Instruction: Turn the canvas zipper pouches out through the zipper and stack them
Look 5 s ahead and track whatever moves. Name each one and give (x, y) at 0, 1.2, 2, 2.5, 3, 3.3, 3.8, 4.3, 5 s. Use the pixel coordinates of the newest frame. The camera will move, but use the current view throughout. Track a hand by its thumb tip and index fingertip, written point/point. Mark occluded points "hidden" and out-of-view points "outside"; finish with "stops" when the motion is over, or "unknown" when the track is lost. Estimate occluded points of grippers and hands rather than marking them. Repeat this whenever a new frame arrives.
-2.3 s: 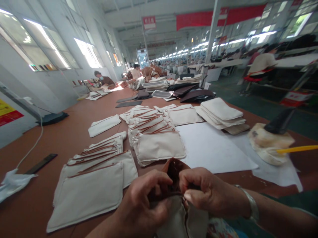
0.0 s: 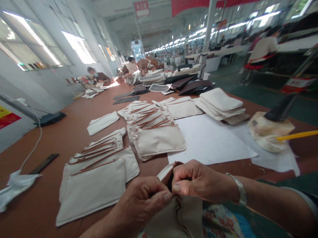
cream canvas zipper pouch: (176, 208) (175, 210) (177, 204) (186, 164) (222, 97) stops
cream canvas zipper pouch: (93, 190) (93, 190) (93, 190) (93, 190) (95, 182) (92, 188) (155, 207) (164, 198) (172, 200)
left hand: (174, 192)/(165, 207) (168, 209)/(166, 209) (161, 198)/(160, 212) (168, 157)/(169, 141) (108, 159)/(110, 158) (115, 161)/(112, 160) (138, 211)/(135, 214) (159, 205)/(156, 194) (172, 189)/(166, 197)
right hand: (176, 191)/(182, 199) (184, 191)/(180, 193) (182, 166)/(167, 164) (191, 153)/(187, 153) (222, 107)/(221, 107) (178, 157)/(178, 157) (159, 190)/(132, 167) (174, 191)/(171, 192) (172, 191)/(174, 188)

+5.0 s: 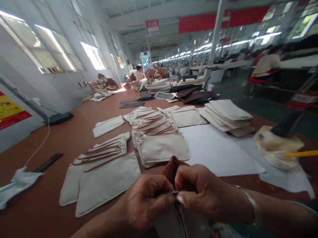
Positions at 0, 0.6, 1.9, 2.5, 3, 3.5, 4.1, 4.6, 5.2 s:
cream canvas zipper pouch: (179, 210) (181, 214) (181, 209) (186, 213) (189, 215) (167, 205) (168, 201) (167, 204) (170, 207)
left hand: (183, 198)/(174, 206) (177, 204)/(180, 207) (169, 183)/(173, 204) (175, 208)/(173, 211) (190, 206)/(175, 217) (173, 203)/(160, 204) (161, 221)/(156, 207) (189, 234)/(172, 213) (177, 200)/(172, 210)
right hand: (181, 200)/(183, 197) (191, 203)/(189, 211) (187, 199)/(189, 206) (191, 204)/(194, 206) (195, 206)/(196, 208) (190, 175)/(180, 163) (184, 195)/(187, 193) (181, 222)/(179, 204) (177, 206)/(179, 199)

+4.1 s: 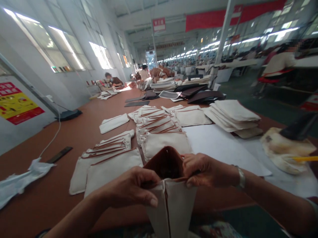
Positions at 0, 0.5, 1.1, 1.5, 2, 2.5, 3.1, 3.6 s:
cream canvas zipper pouch: (170, 195) (171, 197) (173, 199) (174, 201) (176, 204) (178, 204) (169, 207) (170, 202)
left hand: (163, 210)/(159, 199) (189, 223)/(173, 205) (179, 194)/(173, 203) (174, 204)/(176, 206) (181, 207)/(173, 212) (180, 209)/(173, 217) (168, 208)/(170, 214) (168, 211)/(172, 212)
right hand: (185, 189)/(189, 188) (182, 214)/(181, 198) (179, 199)/(181, 194) (185, 204)/(187, 208) (189, 187)/(185, 196) (187, 197)/(195, 210) (183, 210)/(193, 212) (184, 198)/(192, 205)

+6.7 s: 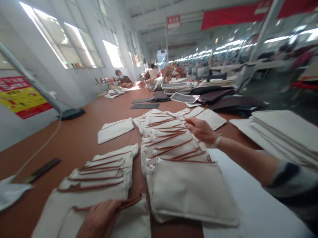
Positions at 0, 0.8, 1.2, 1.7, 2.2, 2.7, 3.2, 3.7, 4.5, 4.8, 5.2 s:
cream canvas zipper pouch: (208, 119) (224, 132) stops

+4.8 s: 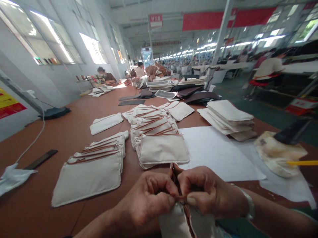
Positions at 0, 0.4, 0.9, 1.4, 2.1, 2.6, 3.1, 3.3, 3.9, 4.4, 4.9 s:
cream canvas zipper pouch: (185, 213) (189, 211) (148, 218) (159, 205) (164, 211) (165, 212) (170, 211) (170, 211) (169, 210) (169, 210) (166, 210)
left hand: (177, 203)/(176, 206) (178, 214)/(173, 211) (176, 206)/(156, 209) (146, 216)/(146, 205) (178, 210)/(168, 208) (177, 209)/(170, 210) (185, 216)/(175, 213) (187, 215)/(176, 216) (177, 203)/(174, 212) (179, 208)/(177, 216) (179, 211)/(175, 218)
right hand: (186, 204)/(193, 204) (196, 200)/(198, 201) (170, 235)/(165, 201) (175, 188)/(180, 187) (178, 209)/(179, 205) (183, 209)/(182, 204) (182, 204)/(181, 203) (179, 212)/(185, 202) (188, 203)/(184, 202) (189, 208)/(182, 215) (194, 202)/(186, 206)

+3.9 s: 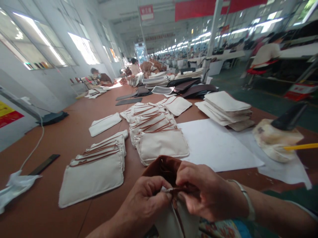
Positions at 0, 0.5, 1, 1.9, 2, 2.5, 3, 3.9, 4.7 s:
cream canvas zipper pouch: (171, 202) (171, 201) (168, 201) (172, 203) (172, 203) (175, 206) (173, 209) (182, 208) (216, 98)
left hand: (175, 194)/(173, 202) (176, 198)/(176, 206) (176, 201)/(174, 208) (179, 202)/(174, 211) (179, 202)/(172, 211) (177, 216)/(178, 213) (185, 204)/(177, 216) (184, 201)/(176, 219) (94, 152)/(91, 149)
right hand: (185, 193)/(181, 192) (186, 198)/(180, 204) (190, 191)/(182, 195) (181, 189)/(182, 197) (180, 207)/(181, 198) (184, 202)/(186, 212) (195, 218)/(191, 222) (187, 180)/(187, 183) unknown

